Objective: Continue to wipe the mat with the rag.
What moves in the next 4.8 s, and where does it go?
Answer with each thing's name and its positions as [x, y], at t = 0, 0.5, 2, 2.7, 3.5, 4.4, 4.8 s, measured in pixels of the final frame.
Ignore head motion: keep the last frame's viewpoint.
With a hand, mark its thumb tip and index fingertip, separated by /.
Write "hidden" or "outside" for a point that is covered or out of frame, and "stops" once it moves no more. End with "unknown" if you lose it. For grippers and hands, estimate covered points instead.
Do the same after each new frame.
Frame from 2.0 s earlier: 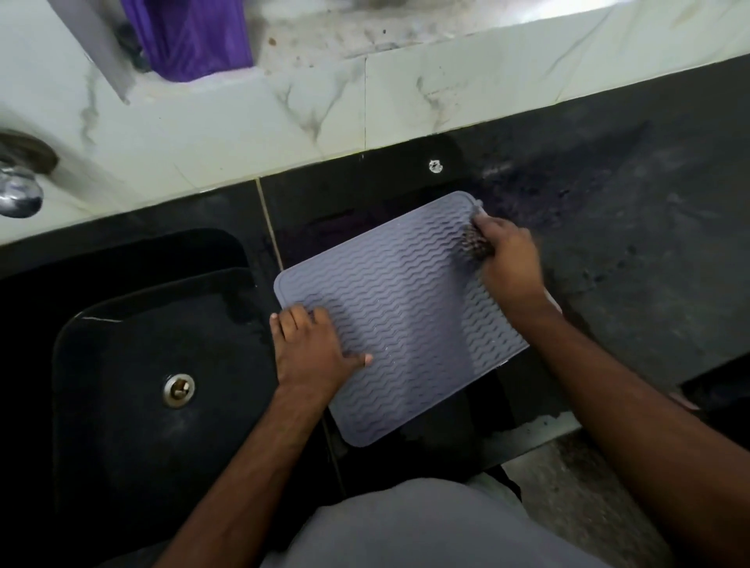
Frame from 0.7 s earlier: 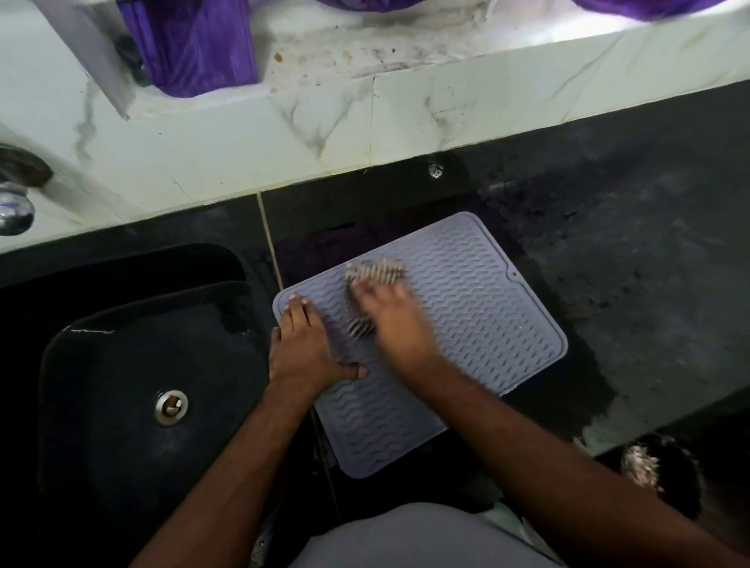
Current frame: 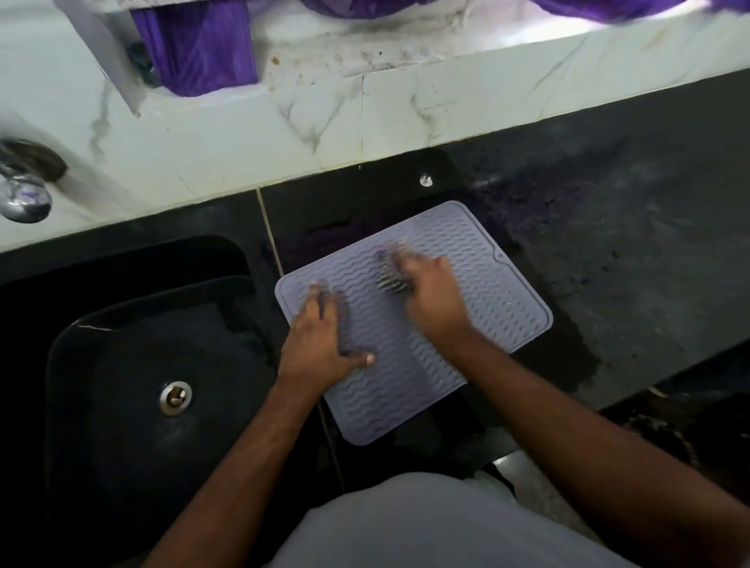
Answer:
black and white checkered rag: [394, 271] [470, 295] [390, 396] [366, 365] [511, 297] [459, 246] [389, 240]
left hand: [381, 356]/[330, 287] [385, 401]/[333, 318] [367, 437]/[327, 359] [357, 431]/[320, 357] [387, 410]/[334, 342] [410, 359]/[371, 283] [387, 334]/[321, 286]
right hand: [414, 288]/[396, 251] [484, 308]/[464, 289] [415, 416]/[391, 408] [364, 421]/[342, 378] [506, 327]/[508, 283] [473, 258]/[449, 245] [407, 250]/[393, 212]

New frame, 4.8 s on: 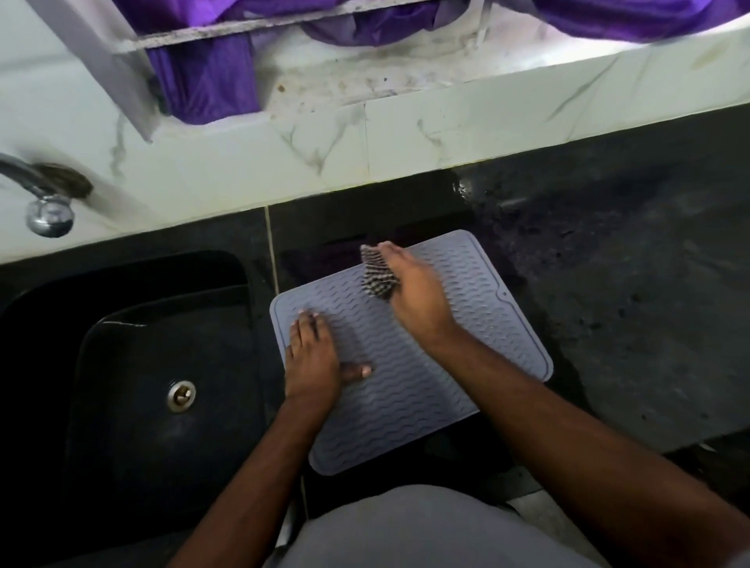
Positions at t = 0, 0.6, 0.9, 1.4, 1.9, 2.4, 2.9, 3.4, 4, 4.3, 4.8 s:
black and white checkered rag: [377, 271] [411, 259] [443, 242] [298, 311] [386, 294] [350, 375] [324, 428] [360, 477] [357, 452] [356, 460] [252, 535]
left hand: [370, 364]/[311, 309] [364, 377]/[307, 309] [364, 374]/[309, 313] [343, 374]/[299, 337] [347, 370]/[295, 334] [365, 372]/[344, 340] [303, 405]/[313, 381] [353, 499]/[347, 471] [337, 438]/[340, 407] [337, 452]/[332, 430] [254, 544]/[236, 544]
right hand: [395, 281]/[383, 243] [421, 268]/[407, 253] [461, 254]/[457, 224] [304, 324]/[280, 311] [397, 293]/[389, 286] [354, 361]/[342, 343] [346, 374]/[329, 373] [398, 493]/[379, 466] [371, 434]/[374, 404] [367, 440]/[371, 412] [255, 494]/[238, 469]

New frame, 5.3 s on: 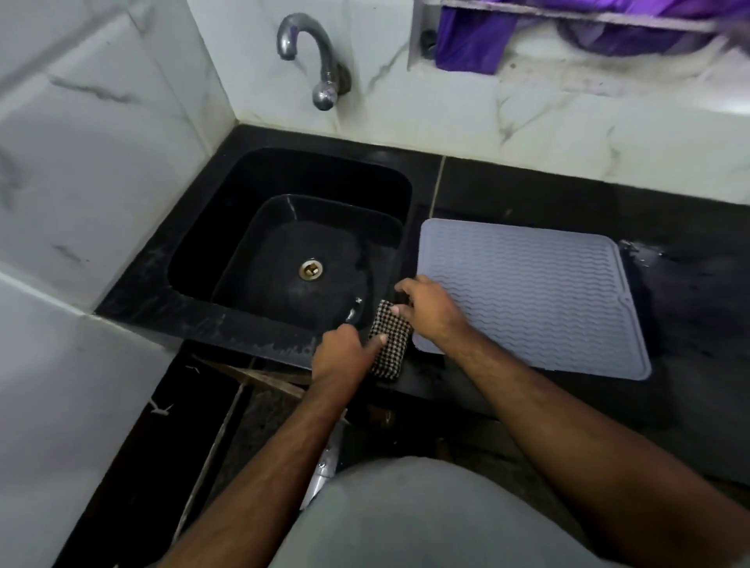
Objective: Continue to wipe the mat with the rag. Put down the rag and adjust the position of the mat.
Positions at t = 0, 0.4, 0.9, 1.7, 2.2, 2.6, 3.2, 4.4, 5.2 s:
grey ribbed silicone mat: [527, 295] [527, 295] [527, 295] [522, 284] [530, 230] [521, 228] [523, 228] [532, 220] [529, 219]
black and white checkered rag: [389, 340] [401, 323] [416, 302] stops
left hand: [385, 337]/[359, 353] [441, 319]/[431, 302] [471, 276]/[459, 254] [476, 203]/[473, 209] [484, 150]/[482, 150] [485, 151]/[480, 154] [480, 158]/[471, 160] [450, 180]/[445, 172] [442, 180]/[440, 179]
right hand: [394, 309]/[397, 288] [459, 320]/[461, 305] [519, 278]/[519, 264] [561, 216]/[557, 219] [571, 178]/[565, 170] [553, 175]/[554, 169] [532, 174]/[536, 170] [480, 182]/[487, 170] [472, 184]/[478, 172]

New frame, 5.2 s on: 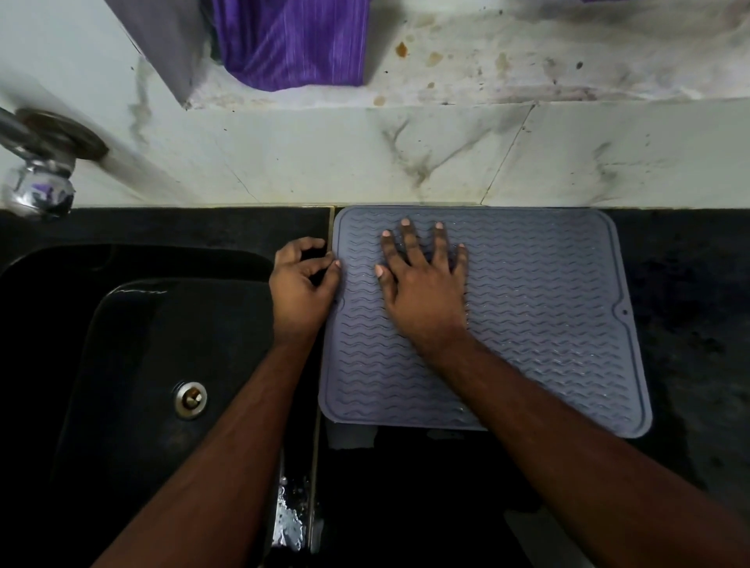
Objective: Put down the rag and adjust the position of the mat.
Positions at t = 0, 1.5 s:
left hand: [335, 264]/[333, 257] [330, 374]/[326, 360]
right hand: [383, 267]/[391, 233] [377, 395]/[379, 337]

